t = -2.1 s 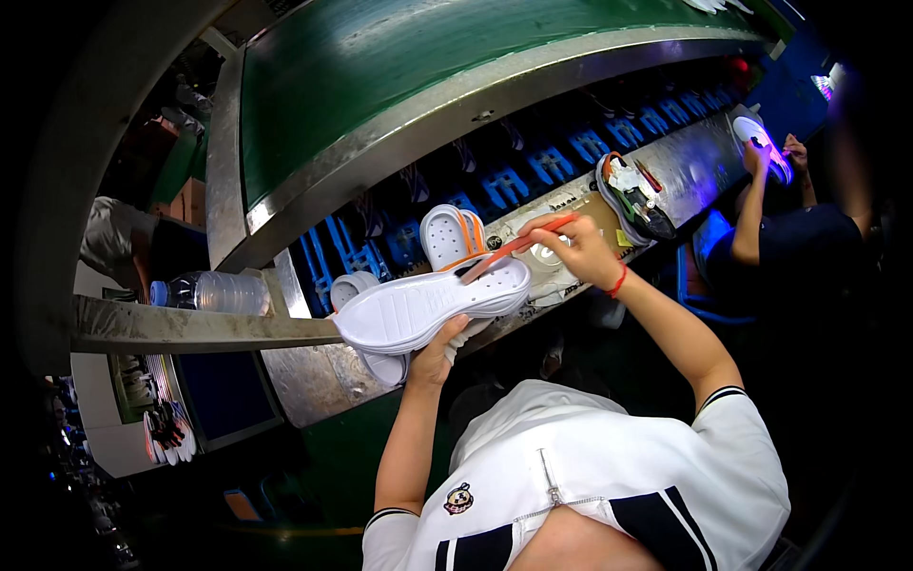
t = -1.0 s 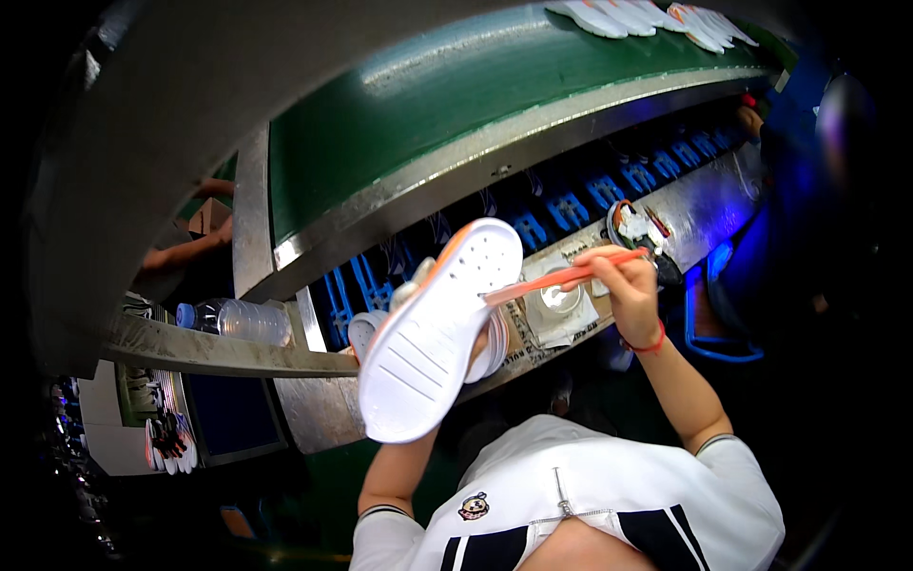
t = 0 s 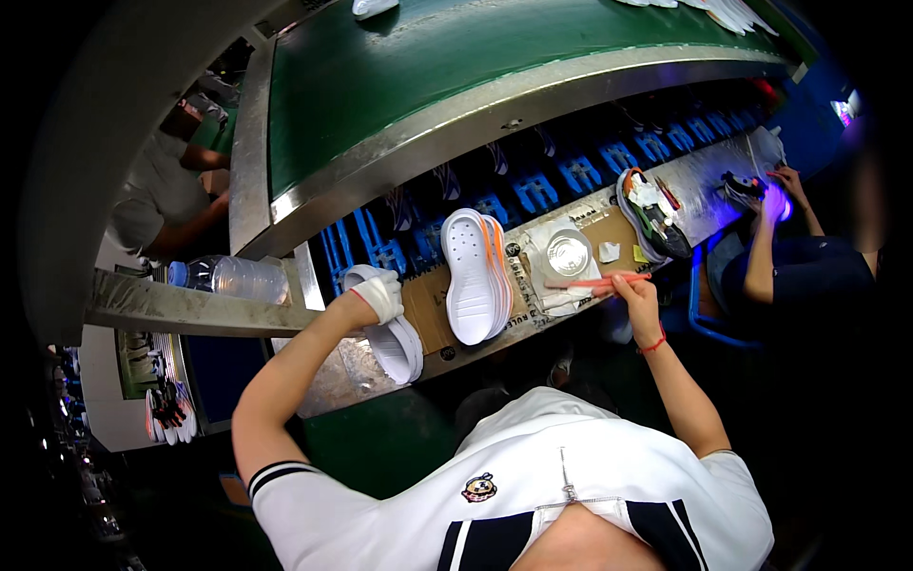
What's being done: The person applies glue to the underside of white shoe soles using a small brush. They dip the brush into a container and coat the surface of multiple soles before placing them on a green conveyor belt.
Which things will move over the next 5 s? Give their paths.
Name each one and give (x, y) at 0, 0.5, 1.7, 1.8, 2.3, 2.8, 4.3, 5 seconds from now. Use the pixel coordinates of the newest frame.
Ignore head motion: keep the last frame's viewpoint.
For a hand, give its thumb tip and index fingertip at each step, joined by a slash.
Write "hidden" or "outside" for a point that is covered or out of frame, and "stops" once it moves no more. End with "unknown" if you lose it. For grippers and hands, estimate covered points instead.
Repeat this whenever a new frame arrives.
red-handled glue brush: (599, 283) (588, 247) (586, 225) (589, 206) (547, 264) (600, 213) (530, 315) (597, 295)
white sole with orange trim: (384, 327) (453, 294) (523, 294) (523, 306) (512, 306) (490, 284) (464, 294) (358, 16)
left hand: (389, 308)/(389, 307) (438, 337)/(437, 289) (502, 299)/(534, 300) (499, 304)/(543, 312) (481, 297)/(526, 307) (475, 301)/(501, 291) (479, 309)/(464, 275) (419, 269)/(432, 253)
right hand: (616, 274)/(603, 277) (597, 242)/(594, 246) (600, 218)/(593, 221) (600, 198)/(591, 201) (559, 253)/(549, 259) (615, 204)/(600, 210) (552, 306)/(537, 307) (621, 289)/(601, 300)

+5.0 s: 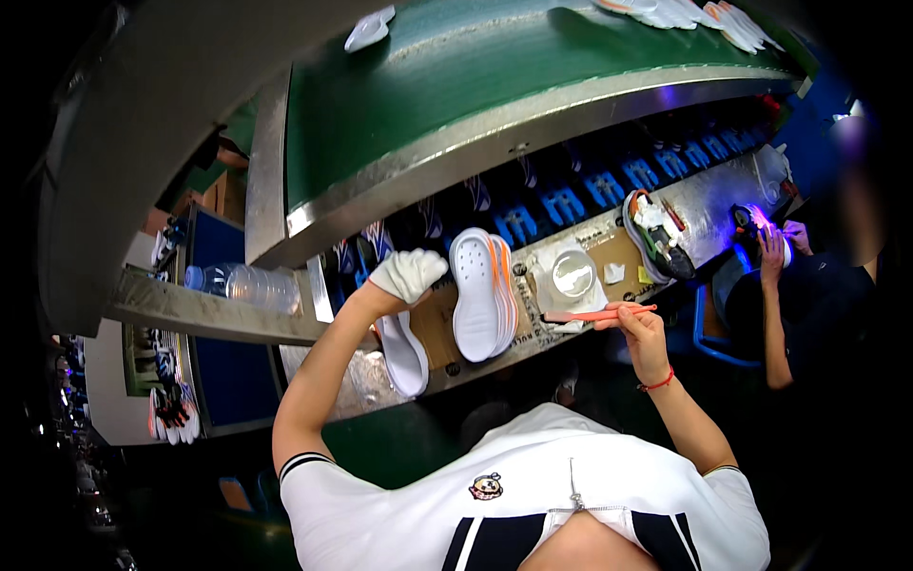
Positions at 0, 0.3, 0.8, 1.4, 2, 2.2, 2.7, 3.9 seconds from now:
red-handled glue brush: (599, 314) (593, 315) (589, 267) (605, 264) (564, 271) (577, 226) (529, 287) (526, 275)
white sole with orange trim: (401, 347) (395, 346) (436, 307) (482, 298) (504, 300) (509, 321) (498, 321) (462, 311)
left hand: (424, 286)/(437, 270) (401, 322)/(400, 324) (412, 347)/(415, 308) (459, 314)/(487, 306) (488, 317)/(511, 312) (487, 332)/(529, 336) (469, 318)/(518, 328) (494, 327)/(477, 295)
right hand: (623, 308)/(603, 319) (615, 309)/(597, 318) (599, 261)/(594, 263) (615, 255)/(609, 258) (581, 260)/(574, 262) (589, 216)/(584, 221) (540, 275)/(533, 277) (546, 270)/(538, 268)

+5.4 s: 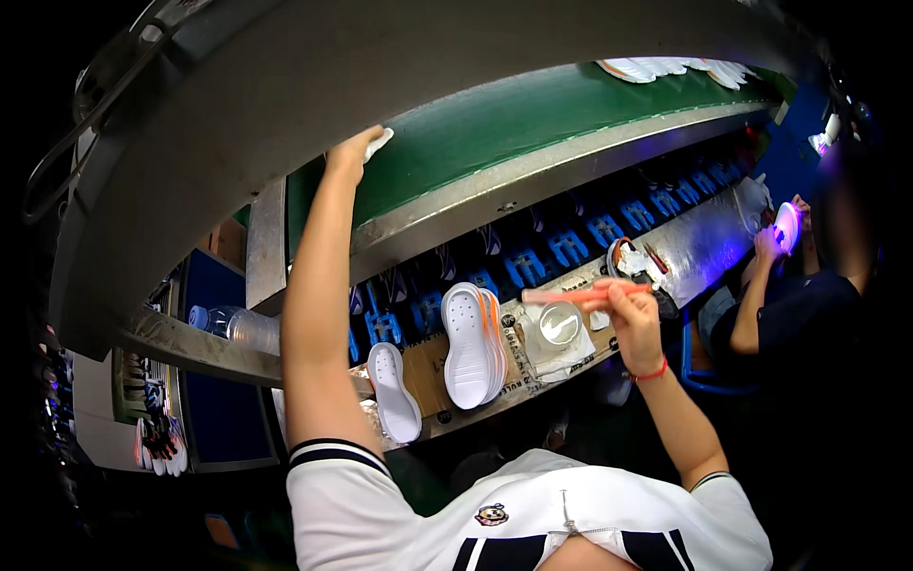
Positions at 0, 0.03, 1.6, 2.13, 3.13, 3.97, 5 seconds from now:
red-handled glue brush: (585, 294) (592, 311) (599, 313) (565, 323) (572, 275) (567, 313) (519, 377)
white sole with orange trim: (394, 393) (394, 393) (481, 343) (511, 334) (506, 363) (465, 351) (465, 359)
left hand: (383, 130)/(372, 123) (400, 153)/(388, 139) (456, 360)/(484, 351) (495, 347)/(512, 342) (478, 362)/(526, 377) (492, 372)/(478, 342) (490, 371)/(467, 334)
right hand: (617, 287)/(594, 288) (619, 299)/(598, 301) (610, 307)/(603, 310) (580, 315)/(573, 316) (578, 270)/(569, 274) (579, 307)/(569, 315) (540, 366)/(528, 370)

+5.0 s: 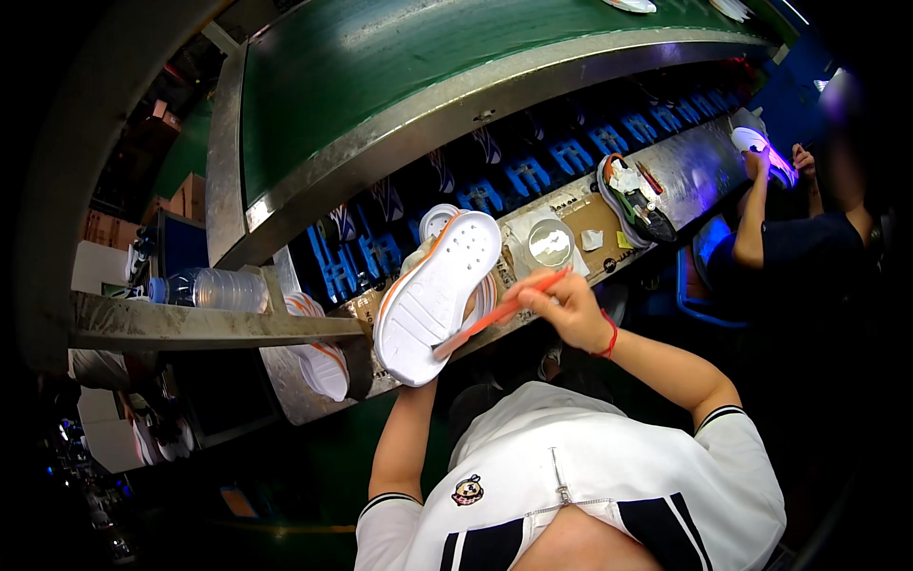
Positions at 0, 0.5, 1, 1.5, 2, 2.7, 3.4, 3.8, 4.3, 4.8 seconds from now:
red-handled glue brush: (502, 311) (537, 231) (590, 173) (584, 278) (578, 240) (570, 233) (540, 226) (554, 199) (525, 272) (540, 200)
white sole with orange trim: (438, 297) (428, 312) (363, 142) (321, 8) (321, 8) hidden hidden hidden hidden hidden
white sole with orange trim: (439, 226) (439, 226) (439, 226) (449, 277) (435, 265) (423, 272) (489, 300) (482, 301) (454, 259) (480, 288)
left hand: (469, 305)/(438, 266) (463, 310)/(429, 275) (328, 37)/(316, 32) (474, 254)/(474, 248) (395, 285)/(395, 247) (390, 310)/(412, 279) (447, 290)/(499, 297) (446, 294)/(497, 299) (429, 276)/(453, 261) (443, 295)/(492, 291)
right hand: (526, 297)/(512, 302) (555, 222)/(545, 224) (630, 166)/(599, 165) (606, 270)/(589, 277) (592, 232)/(584, 234) (583, 225)/(575, 231) (551, 223)/(539, 225) (567, 190)/(560, 191) (543, 270)/(533, 265) (560, 187)/(547, 190)

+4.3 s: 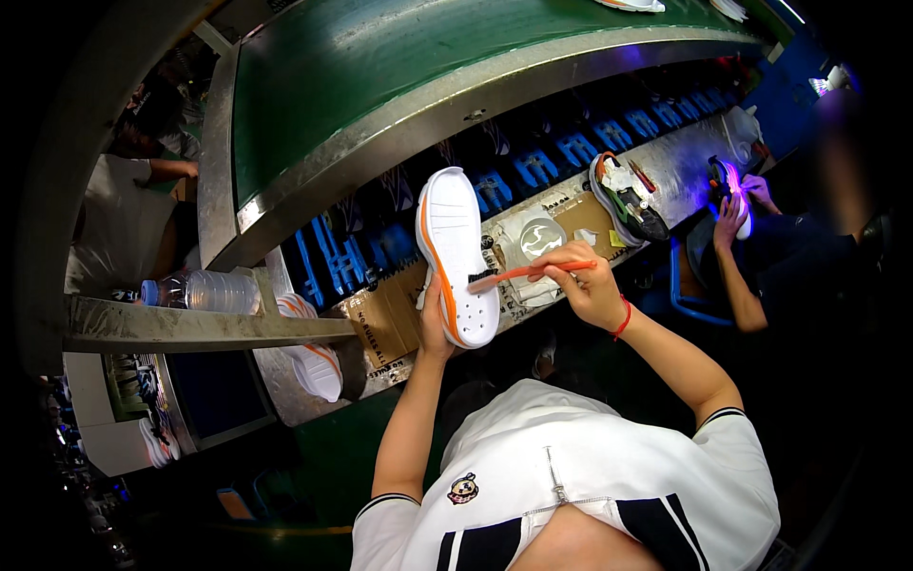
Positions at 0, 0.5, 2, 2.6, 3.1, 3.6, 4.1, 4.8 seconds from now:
red-handled glue brush: (531, 271) (546, 197) (513, 234) (564, 170) (592, 273) (562, 235) (568, 239) (500, 243)
white sole with orange trim: (458, 257) (484, 287) (459, 277) hidden hidden outside outside hidden
white sole with orange trim: (445, 254) (445, 254) (445, 254) (445, 254) (449, 274) (428, 246) (430, 290) (476, 310)
left hand: (432, 275)/(456, 259) (446, 294)/(496, 290) (420, 301)/(455, 281) (266, 27)/(313, 19) (466, 250)/(466, 249) (404, 278)/(402, 244) (396, 318)/(423, 297) (436, 290)/(477, 292)
right hand: (549, 270)/(539, 264) (566, 184)/(553, 187) (536, 212)/(521, 220) (598, 160)/(575, 160) (613, 266)/(600, 268) (572, 229)/(567, 231) (579, 226)/(572, 234) (511, 239)/(502, 239)

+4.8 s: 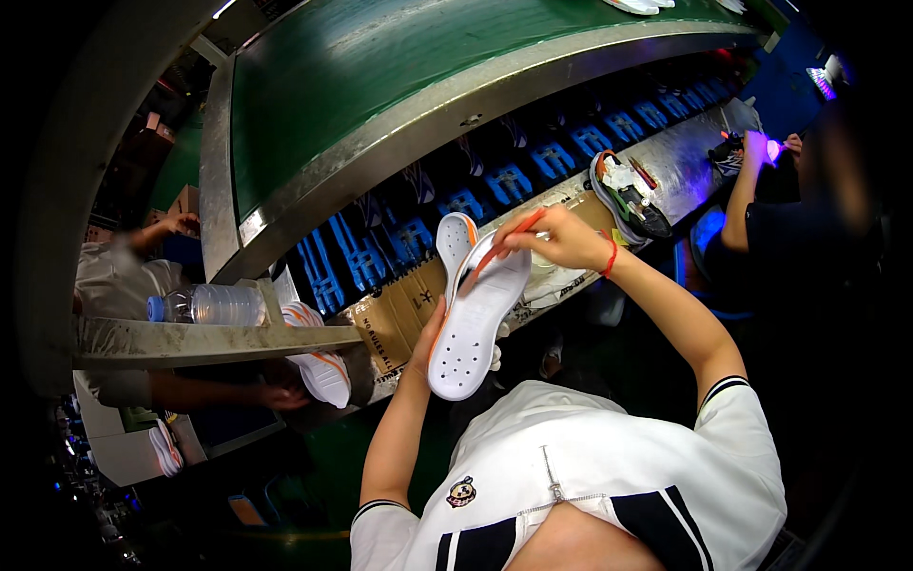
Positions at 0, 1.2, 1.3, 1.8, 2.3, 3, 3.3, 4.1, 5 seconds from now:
red-handled glue brush: (502, 247) (539, 185) (533, 196) (523, 234) (523, 312) (548, 132) (573, 197) (574, 249) (563, 232)
white sole with orange trim: (479, 314) (475, 298) (473, 297) (450, 277) (405, 267) (459, 273) (419, 177) outside outside
white sole with orange trim: (456, 251) (456, 251) (456, 251) (456, 251) (456, 251) (456, 251) (456, 251) (457, 275) (443, 296)
left hand: (438, 295)/(480, 296) (436, 293)/(488, 289) (431, 297)/(486, 290) (415, 286)/(449, 267) (387, 294)/(406, 267) (412, 281)/(448, 259) (315, 20)/(353, 22) (452, 253)/(459, 254) (413, 318)/(440, 303)
right hand: (513, 243)/(504, 243) (563, 172)/(548, 176) (554, 182)/(538, 187) (544, 228)/(532, 227) (538, 302)/(524, 308) (579, 129)/(556, 130) (600, 188)/(578, 189) (591, 242)/(578, 245) (584, 218)/(571, 226)

